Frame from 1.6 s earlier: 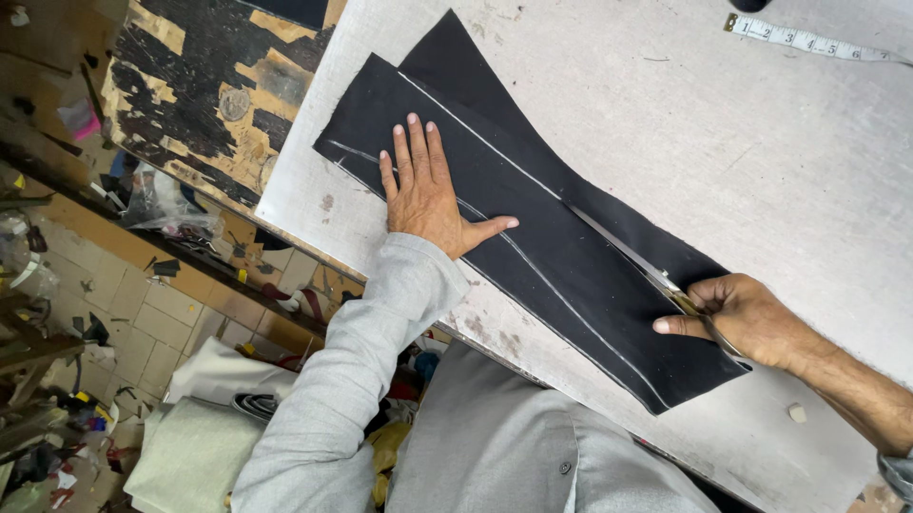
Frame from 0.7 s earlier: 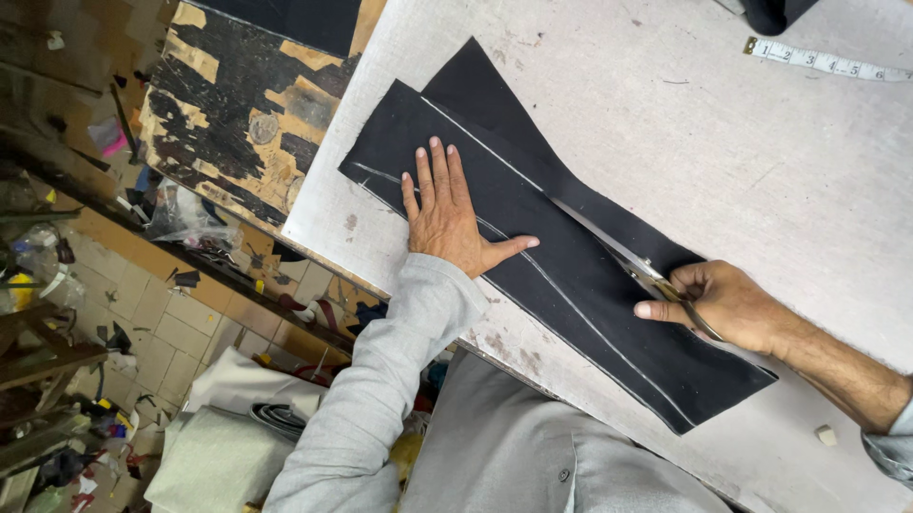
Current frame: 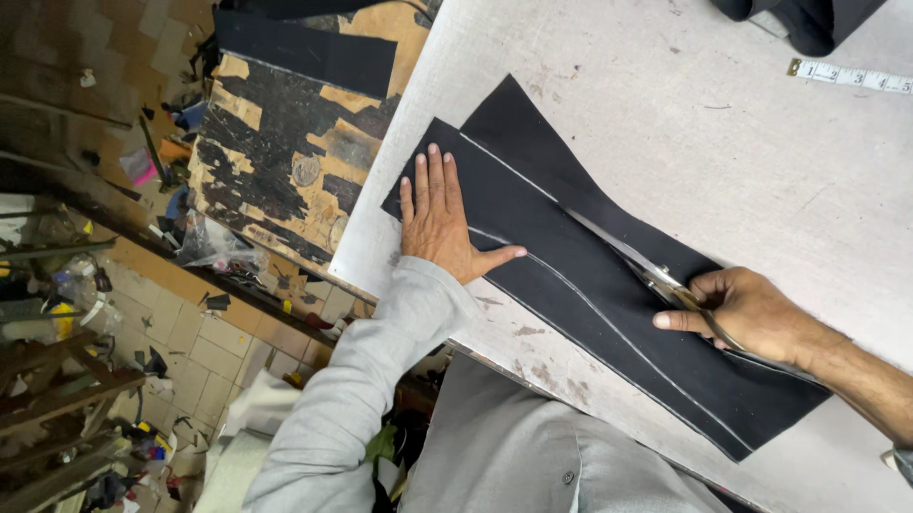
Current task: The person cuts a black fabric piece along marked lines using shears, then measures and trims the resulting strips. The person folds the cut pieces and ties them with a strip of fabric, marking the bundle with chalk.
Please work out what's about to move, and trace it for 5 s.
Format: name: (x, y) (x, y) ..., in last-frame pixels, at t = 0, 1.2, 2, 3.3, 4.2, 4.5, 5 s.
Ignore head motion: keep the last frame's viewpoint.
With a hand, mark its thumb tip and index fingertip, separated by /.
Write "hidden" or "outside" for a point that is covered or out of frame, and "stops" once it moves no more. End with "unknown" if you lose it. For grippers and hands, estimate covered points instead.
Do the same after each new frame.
brass-handled tailor shears: (656, 276) (590, 224) (544, 195) (894, 243) stops
chalk-marked black fabric panel: (585, 285) (585, 285) (585, 285) (594, 297) (736, 330) (739, 332) (715, 318)
left hand: (523, 253)/(441, 154) (523, 254)/(441, 158) (522, 255)/(440, 159) (458, 187)/(475, 138) (557, 239)/(563, 211) (557, 249)/(553, 194) (525, 251)/(522, 233)
right hand: (656, 318)/(694, 331) (599, 283)/(638, 292) (555, 259)/(597, 266) (844, 365)/(887, 368) outside (874, 299)/outside (821, 321)/(850, 310)

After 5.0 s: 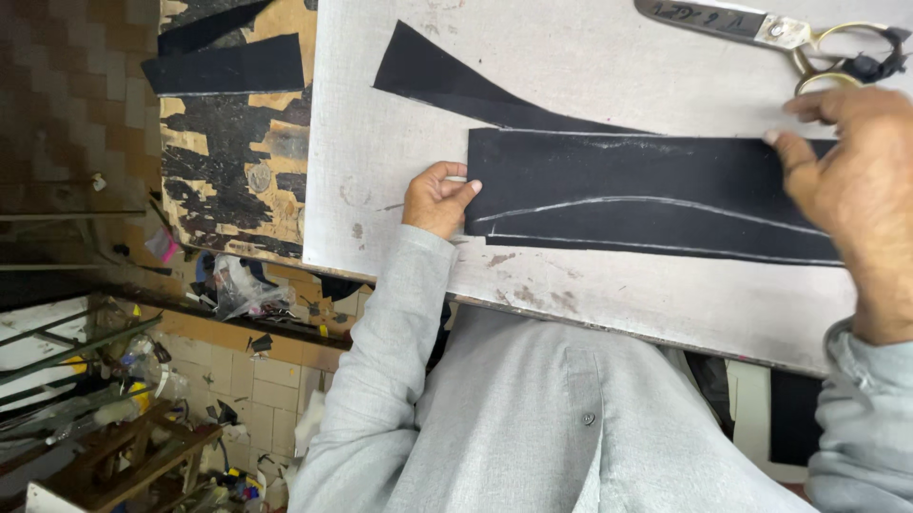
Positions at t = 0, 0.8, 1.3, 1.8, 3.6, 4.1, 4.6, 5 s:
chalk-marked black fabric panel: (685, 194) (687, 197) (701, 202) (668, 200) (718, 203) (720, 204) (729, 201) (700, 201)
left hand: (477, 187)/(471, 172) (492, 212)/(488, 191) (486, 223)/(488, 209) (476, 226)/(474, 197) (493, 201)/(456, 180) (501, 199)/(460, 172) (514, 169)/(500, 113) (512, 169)/(506, 138)
right hand: (782, 155)/(805, 133) (577, 205)/(587, 186) (730, 154)/(745, 141) outside unknown

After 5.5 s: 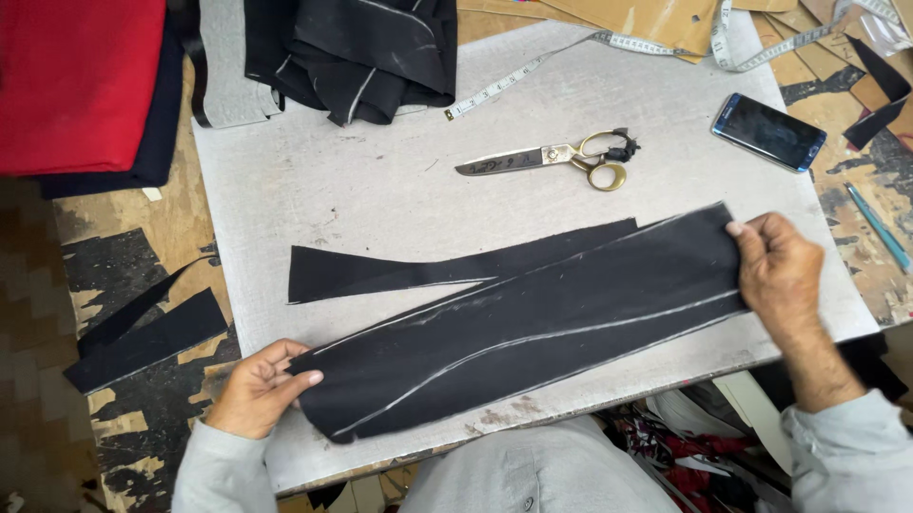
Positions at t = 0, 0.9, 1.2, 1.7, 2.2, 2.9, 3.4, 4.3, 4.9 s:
chalk-marked black fabric panel: (531, 321) (516, 319) (507, 316) stops
white measuring tape: (606, 38) (543, 58) (536, 224) (549, 338) (439, 329) (500, 317) (517, 313) stops
left hand: (319, 372)/(319, 355) (343, 364)/(316, 341) (511, 393)/(479, 330) (482, 416)/(497, 404) (333, 366)/(325, 358) (324, 368)/(312, 361) stops
right hand: (734, 225)/(741, 246) (548, 49)/(535, 43) (532, 327)/(529, 320) (522, 342)/(518, 339) (450, 336)/(461, 327) (635, 279)/(629, 276) (697, 260)/(700, 258) stops

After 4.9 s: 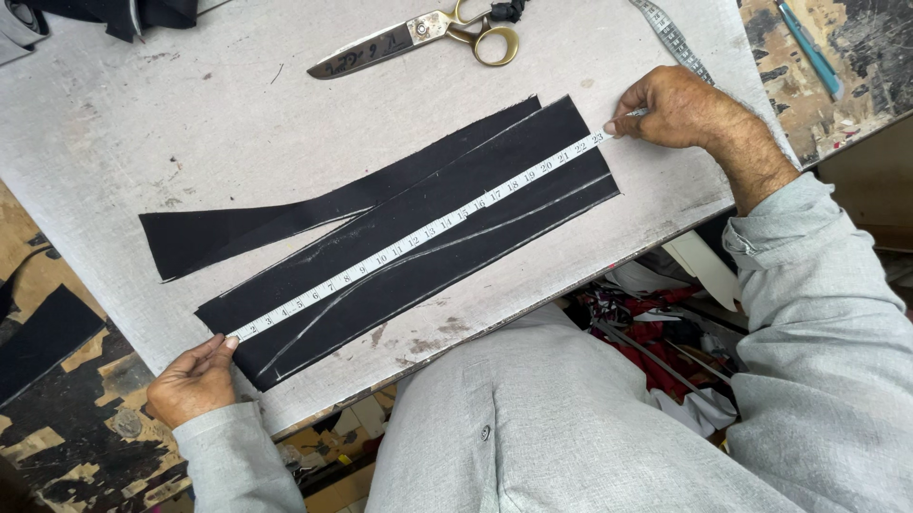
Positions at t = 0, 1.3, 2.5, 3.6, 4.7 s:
left hand: (230, 342)/(215, 338) (231, 341)/(216, 337) (232, 340)/(217, 335) (537, 321)/(511, 256) (508, 284)/(489, 265)

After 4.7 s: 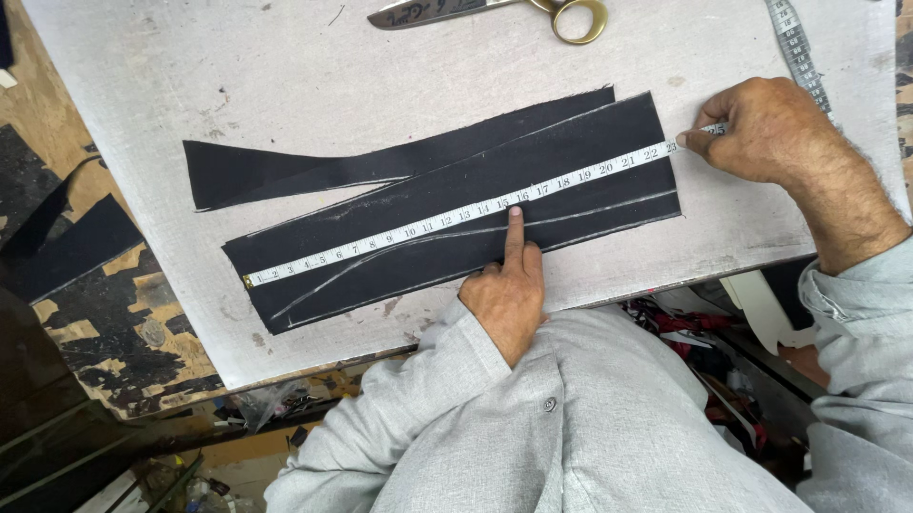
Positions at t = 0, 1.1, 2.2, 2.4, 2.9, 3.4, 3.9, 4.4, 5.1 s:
brass-handled tailor shears: (499, 6) (499, 6) (499, 6) (499, 6) (499, 6) (499, 6) (499, 6) (471, 7) outside
chalk-marked black fabric panel: (459, 217) (459, 217) (459, 217) (459, 217) (459, 217) (459, 217) (461, 208) (481, 215) (431, 235)
white measuring tape: (478, 209) (473, 214) (471, 215) (470, 215) (470, 215) (472, 215) (585, 117) (568, 153) (561, 154)
left hand: (533, 284)/(518, 261) (541, 270)/(538, 265) (581, 250)/(575, 239) (582, 247)/(574, 240) (582, 251)/(576, 238) (587, 241)/(580, 238) (299, 275)/(271, 257) (288, 300)/(245, 290) (269, 295)/(207, 280)
right hand: (692, 144)/(709, 132) (683, 146)/(700, 135) (686, 147)/(701, 137) (684, 146)/(700, 135) (683, 147)/(701, 134) (688, 146)/(705, 133) (765, 54)/(763, 46) (525, 39)/(512, 24) (593, 153)/(576, 132)

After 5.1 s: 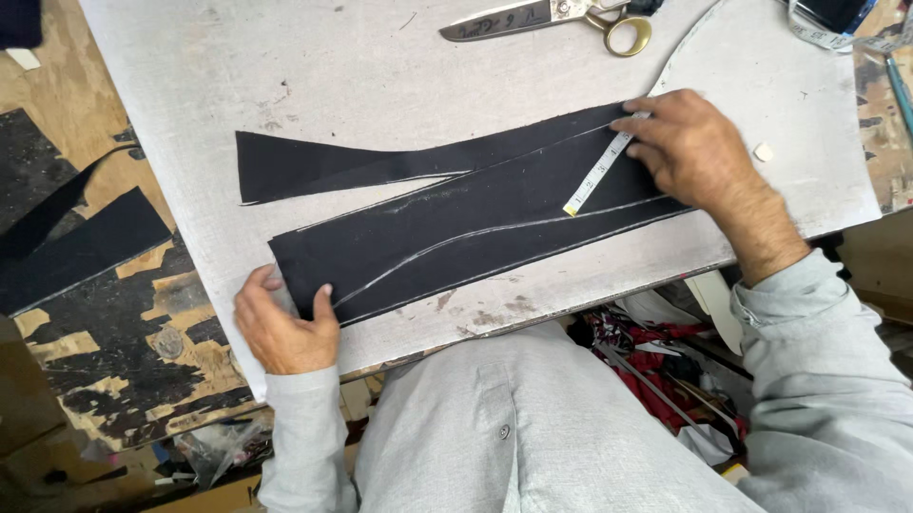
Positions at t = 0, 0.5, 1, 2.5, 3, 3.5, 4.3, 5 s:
white measuring tape: (613, 150) (671, 149) (540, 229) (466, 232) (454, 235) (451, 237) (444, 240) (420, 248)
left hand: (321, 290)/(269, 269) (590, 261)/(561, 169) (437, 302)/(444, 295) (285, 296)/(281, 289) (281, 295)/(279, 288) (270, 307)/(299, 286) (298, 316)/(294, 292) (317, 313)/(305, 290)
right hand: (640, 150)/(627, 130) (603, 225)/(594, 216) (659, 153)/(666, 144) (649, 164)/(650, 151) unknown

